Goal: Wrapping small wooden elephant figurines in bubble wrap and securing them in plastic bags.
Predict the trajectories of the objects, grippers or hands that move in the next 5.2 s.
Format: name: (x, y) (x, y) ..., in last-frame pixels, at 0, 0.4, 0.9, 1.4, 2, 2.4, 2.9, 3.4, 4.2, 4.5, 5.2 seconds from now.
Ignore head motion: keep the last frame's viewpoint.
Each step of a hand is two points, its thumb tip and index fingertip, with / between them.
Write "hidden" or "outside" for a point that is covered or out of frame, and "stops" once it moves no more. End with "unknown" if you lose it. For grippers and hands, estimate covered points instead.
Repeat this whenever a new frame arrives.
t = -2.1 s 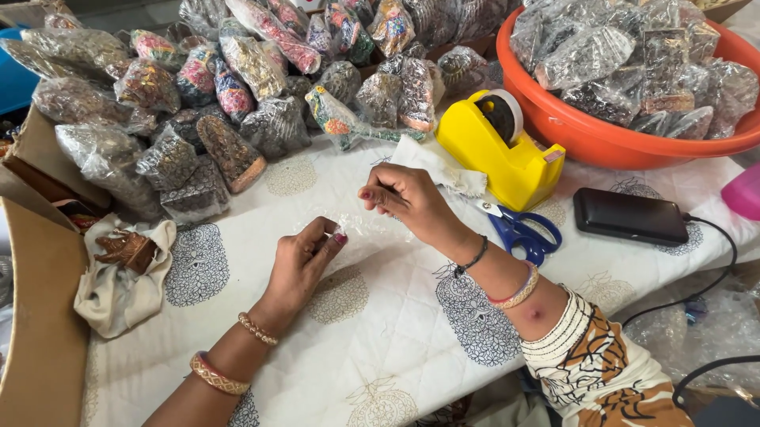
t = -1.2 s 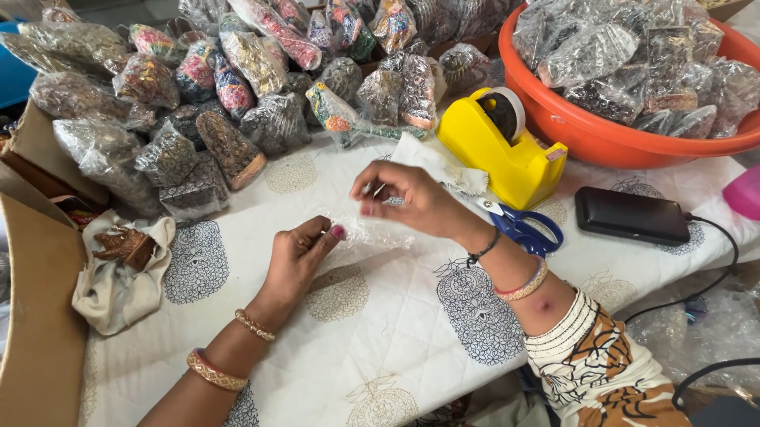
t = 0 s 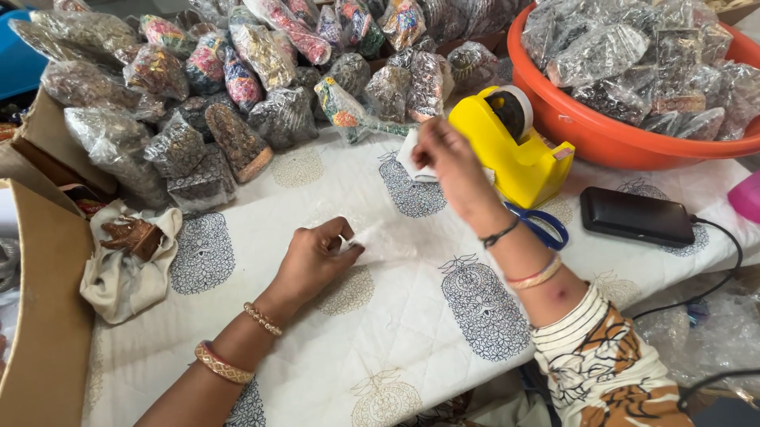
clear bubble wrap sheet: (380, 241) (373, 225) (359, 229) (350, 222) (347, 219) (347, 223) (341, 215) (328, 203) (288, 188) (337, 202) (355, 226)
left hand: (361, 250)/(347, 245) (358, 239)/(347, 230) (341, 222)/(338, 225) (334, 216)/(329, 220) (325, 209)/(323, 215) (319, 205)/(322, 210) (304, 200)/(318, 207) (288, 195)/(300, 203) (240, 182)/(247, 181) (357, 252)/(367, 236) (363, 265)/(373, 244)
right hand: (422, 137)/(419, 149) (387, 170)/(383, 172) (374, 192)/(374, 182) (374, 187)/(377, 179) (393, 165)/(381, 163) (372, 198)/(374, 197) (368, 192)/(365, 191) (376, 177)/(377, 181) (450, 122)/(452, 137) (426, 130)/(431, 158) (371, 203)/(366, 210)

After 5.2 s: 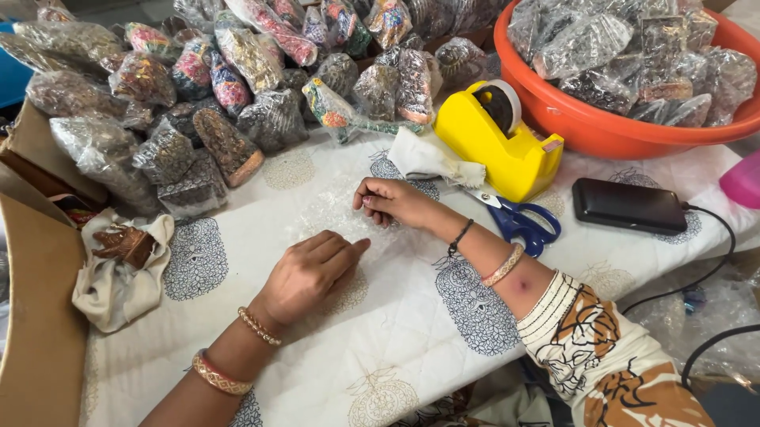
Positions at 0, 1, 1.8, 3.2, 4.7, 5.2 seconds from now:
clear bubble wrap sheet: (344, 225) (363, 238) (342, 238) stops
left hand: (355, 264)/(364, 243) (346, 254)/(351, 253) (338, 233)/(334, 218) (339, 232)/(336, 211) (318, 361)/(336, 361) (353, 389)/(385, 399)
right hand: (363, 203)/(358, 210) (360, 203)/(357, 214) (359, 198)/(355, 195) (343, 223)/(340, 200) (376, 192)/(384, 185) (379, 196)/(387, 188)

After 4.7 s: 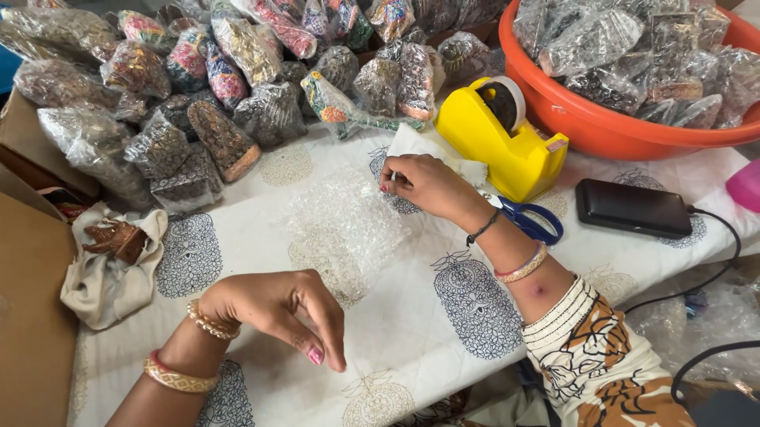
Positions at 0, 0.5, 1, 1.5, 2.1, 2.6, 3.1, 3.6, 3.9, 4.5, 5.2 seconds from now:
clear bubble wrap sheet: (344, 231) (344, 231) (348, 218) (344, 227) (342, 231) (332, 232) (314, 227) (293, 243) (295, 244) (331, 243) (329, 280)
small white cloth: (432, 151) (432, 151) (432, 151) (432, 151) (432, 151) (432, 151) (432, 151) (432, 151) (432, 151) (432, 151) (399, 131)
small copper-brown figurine: (115, 240) (115, 240) (115, 240) (115, 240) (115, 240) (115, 240) (115, 240) (115, 240) (115, 240) (181, 216) (268, 184)
left hand: (318, 361)/(337, 362) (354, 392)/(387, 403) (362, 251)/(364, 244) (359, 277)/(343, 208) (345, 290)/(339, 209) (331, 245)/(331, 206) (331, 247)/(334, 210) (329, 251)/(328, 212) (185, 190)/(188, 184) (152, 211)/(108, 204) (281, 200)/(264, 185)
right hand: (380, 188)/(389, 181) (383, 192)/(391, 184) (382, 204)/(390, 182) (394, 215)/(382, 193) (396, 243)/(389, 218) (362, 201)/(368, 187) outside/(279, 412) (341, 252)/(332, 223) (342, 258)/(332, 227) (338, 242)/(334, 217) (410, 146)/(407, 131)

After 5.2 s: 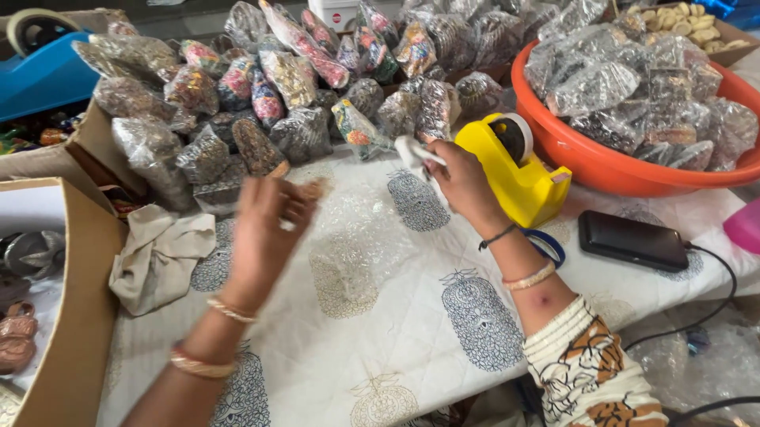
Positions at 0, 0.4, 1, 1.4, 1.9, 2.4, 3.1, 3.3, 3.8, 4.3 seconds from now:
clear bubble wrap sheet: (356, 237) (356, 237) (356, 237) (356, 237) (356, 237) (356, 237) (358, 233) (351, 236) (344, 247) (351, 252)
small white cloth: (418, 158) (360, 213) (327, 222) (358, 215) (355, 241) (476, 195) stops
small copper-brown figurine: (303, 196) (360, 243) (334, 248) (319, 212) (330, 218) (348, 219) (384, 194) (377, 200) (368, 227) (370, 223)
left hand: (311, 211)/(297, 197) (376, 257)/(354, 217) (316, 222)/(343, 225) (296, 210)/(324, 213) (315, 211)/(337, 223) (354, 235)/(344, 210) (385, 282)/(374, 226) (399, 300)/(394, 261) (401, 303)/(393, 264) (324, 233)/(309, 200)
right hand: (427, 171)/(425, 158) (366, 213)/(365, 209) (339, 242)/(318, 204) (367, 223)/(347, 221) (369, 242)/(360, 235) (368, 219)/(361, 204) (396, 184)/(386, 183) (376, 219)/(374, 188) (377, 246)/(362, 220) (372, 248)/(365, 209)

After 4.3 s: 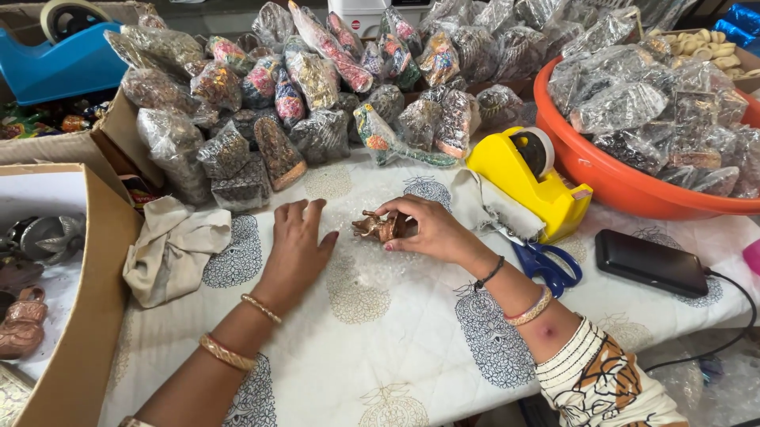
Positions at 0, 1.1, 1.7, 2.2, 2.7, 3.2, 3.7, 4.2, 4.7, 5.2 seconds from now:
clear bubble wrap sheet: (362, 255) (358, 251) (362, 253) (386, 223) (373, 244) (374, 250) (368, 252) (368, 247) (370, 247) (381, 242)
left hand: (336, 234)/(323, 200) (319, 213)/(314, 196) (333, 207)/(328, 196) (383, 262)/(388, 230) (363, 211)/(356, 197) (374, 216)/(374, 210) (365, 232)/(376, 222) (350, 250)/(361, 231) (360, 239)/(364, 230) (373, 230)/(376, 223)
right hand: (384, 252)/(379, 213) (391, 259)/(387, 217) (392, 263)/(387, 217) (389, 258)/(387, 213) (387, 261)/(394, 228) (384, 261)/(396, 224) (384, 261)/(393, 221) (388, 262)/(394, 228) stops

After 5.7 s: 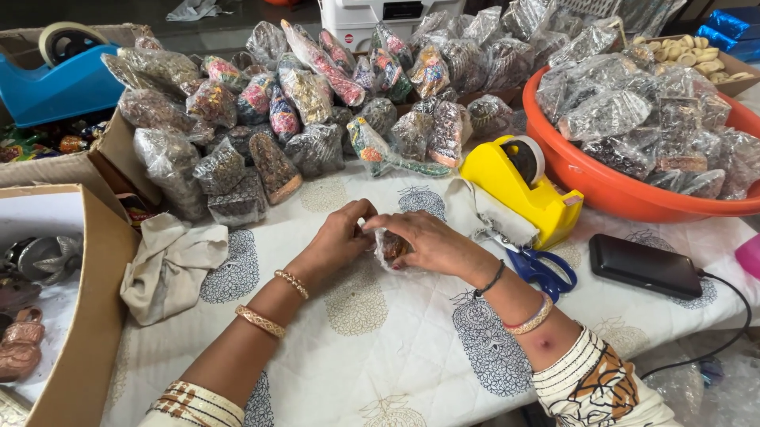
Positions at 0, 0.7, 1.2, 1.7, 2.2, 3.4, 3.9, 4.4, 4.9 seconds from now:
clear bubble wrap sheet: (385, 247) (389, 248) (386, 249) (395, 246) (398, 249) (396, 247) (394, 245) (399, 249) (406, 247)
small copper-brown figurine: (391, 246) (395, 247) (393, 250) (397, 245) (401, 252) (400, 250) (397, 246) (400, 248) (409, 247)
left hand: (373, 241)/(373, 221) (385, 244)/(377, 231) (380, 245)/(382, 226) (384, 247)/(387, 234) (391, 258)/(389, 245) (386, 254)/(388, 243) (394, 252)/(390, 232) (395, 245)/(391, 241) (394, 250)/(397, 240)
right hand: (395, 269)/(374, 227) (394, 272)/(395, 240) (384, 277)/(393, 241) (398, 238)/(404, 225) (408, 220)/(400, 207) (393, 224)/(394, 221) (396, 254)/(394, 227) (402, 242)/(400, 230) (418, 246)/(402, 233)

